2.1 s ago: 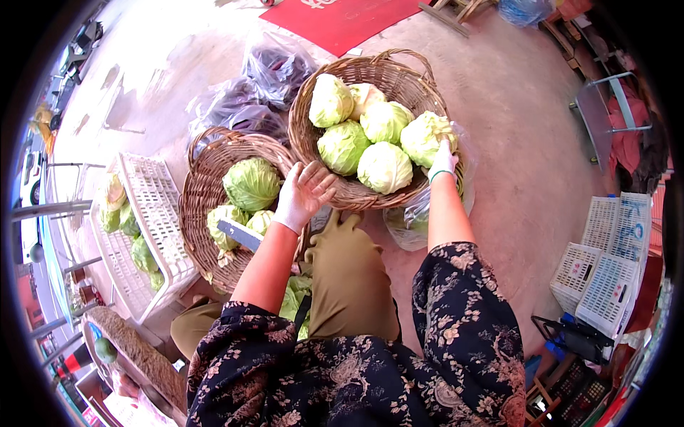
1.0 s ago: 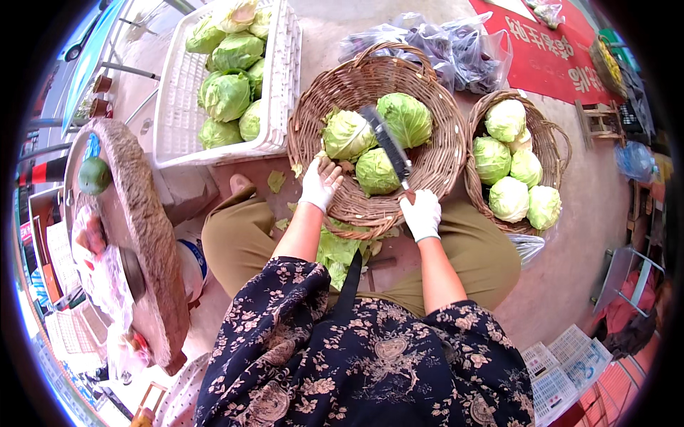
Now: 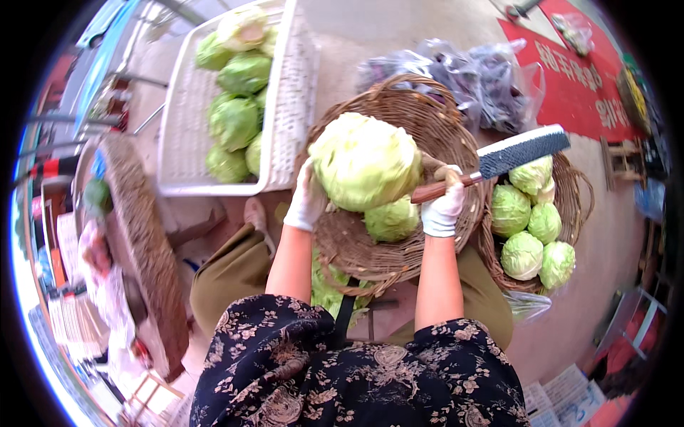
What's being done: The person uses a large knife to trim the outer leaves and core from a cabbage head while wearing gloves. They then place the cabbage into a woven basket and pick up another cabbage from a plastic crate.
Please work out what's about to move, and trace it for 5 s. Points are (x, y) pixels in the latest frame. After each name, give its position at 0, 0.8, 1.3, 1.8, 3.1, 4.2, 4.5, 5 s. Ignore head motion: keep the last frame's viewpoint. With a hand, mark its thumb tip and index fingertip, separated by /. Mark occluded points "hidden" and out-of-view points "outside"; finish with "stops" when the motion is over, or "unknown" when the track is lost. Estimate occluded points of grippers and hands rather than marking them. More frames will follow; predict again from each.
large leafy cabbage: (364, 161) (314, 255) (313, 255) (248, 302) (256, 310) (289, 309) (297, 308) (316, 271)
large knife with wooden handle: (500, 160) (319, 232) (368, 205) (382, 212) stops
left hand: (306, 161)/(331, 144) (297, 257)/(286, 235) (293, 254)/(283, 237) (208, 293)/(232, 257) (235, 286)/(255, 267) unknown
right hand: (450, 172)/(438, 177) (349, 279)/(355, 269) (376, 240)/(394, 230) (284, 326)/(296, 259) (266, 297)/(275, 259) (335, 311)/(346, 272) (348, 308)/(342, 303) (368, 270)/(337, 251)

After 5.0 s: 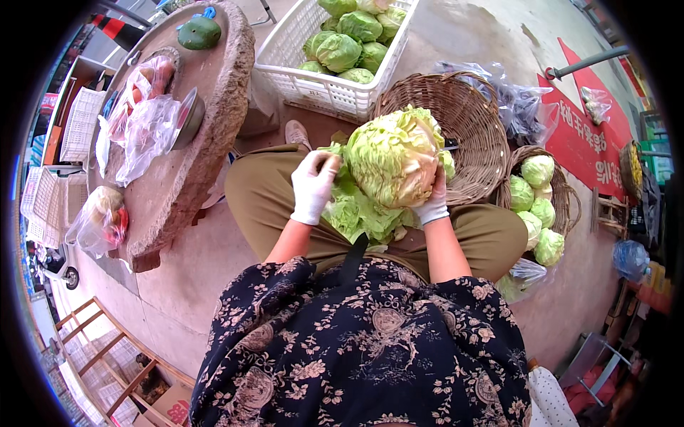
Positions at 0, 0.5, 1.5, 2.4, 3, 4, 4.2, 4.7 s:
large leafy cabbage: (393, 159) (398, 142) (409, 138) (360, 142) (342, 136) (307, 148) (315, 155) (353, 165)
left hand: (337, 160)/(333, 157) (401, 165)/(359, 125) (358, 154)/(362, 125) (326, 141)/(349, 131) (317, 137)/(341, 125) (303, 143)/(321, 128) (308, 140)/(323, 127) (313, 163)/(322, 146)
right hand: (442, 162)/(414, 150) (439, 161)/(415, 148) (444, 156)/(427, 139) (412, 131)/(411, 118) (377, 155)/(380, 135) (406, 192)/(412, 181) (382, 173)/(408, 140) (392, 171)/(400, 139)

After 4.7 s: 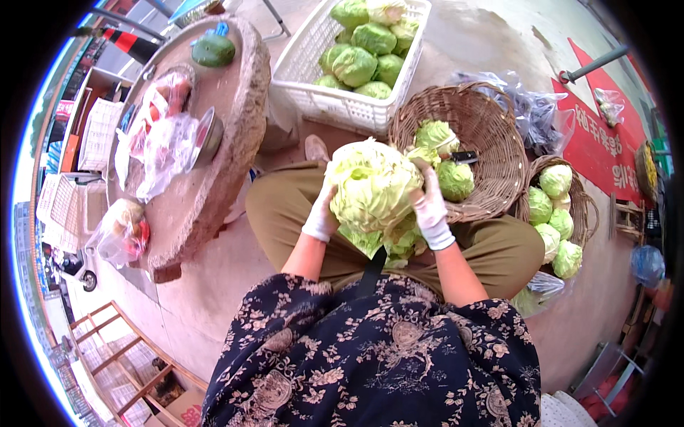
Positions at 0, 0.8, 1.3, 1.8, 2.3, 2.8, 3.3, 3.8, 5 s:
large leafy cabbage: (372, 185) (386, 175) (393, 184) (393, 179) (385, 172) (351, 143) (368, 159) (367, 180) (335, 168)
left hand: (332, 183)/(340, 165) (335, 177)/(339, 134) (370, 178)/(380, 161) (391, 181)/(382, 166) (356, 167)/(370, 158) (306, 147)/(326, 128) (325, 166)/(352, 146) (326, 158)/(343, 146) (289, 160)/(311, 145)
right hand: (410, 193)/(418, 158) (445, 165)/(410, 158) (433, 176)/(431, 161) (408, 177)/(416, 153) (476, 171)/(473, 169) (406, 221)/(419, 188) (422, 161)/(428, 149) (434, 203)/(439, 197) (525, 232)/(502, 233)

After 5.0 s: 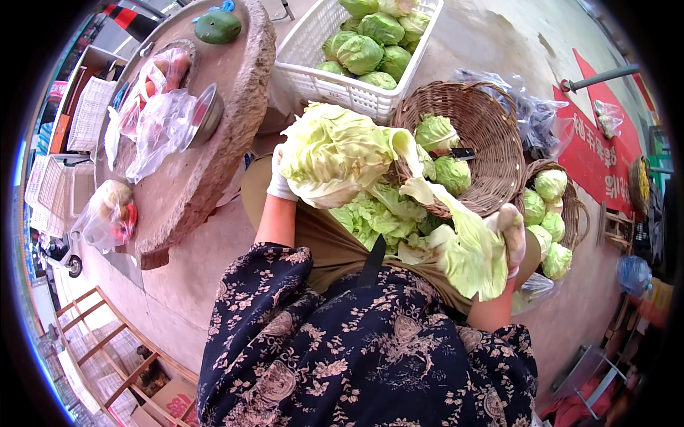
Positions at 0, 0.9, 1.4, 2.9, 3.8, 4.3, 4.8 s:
large leafy cabbage: (336, 155) (354, 158) (333, 136) (396, 155) (367, 132) (396, 163) (405, 155)
left hand: (289, 143)/(312, 129) (302, 156)/(326, 134) (286, 140)/(313, 122) (357, 152)/(375, 139) (318, 135)/(352, 124) (381, 199)/(356, 126) (368, 140)/(384, 133)
right hand: (527, 230)/(505, 229) (416, 140)/(413, 129) (432, 206)/(425, 192) (458, 177)/(455, 134) (455, 156)/(430, 146) (452, 155)/(421, 143) (454, 156)/(444, 123)

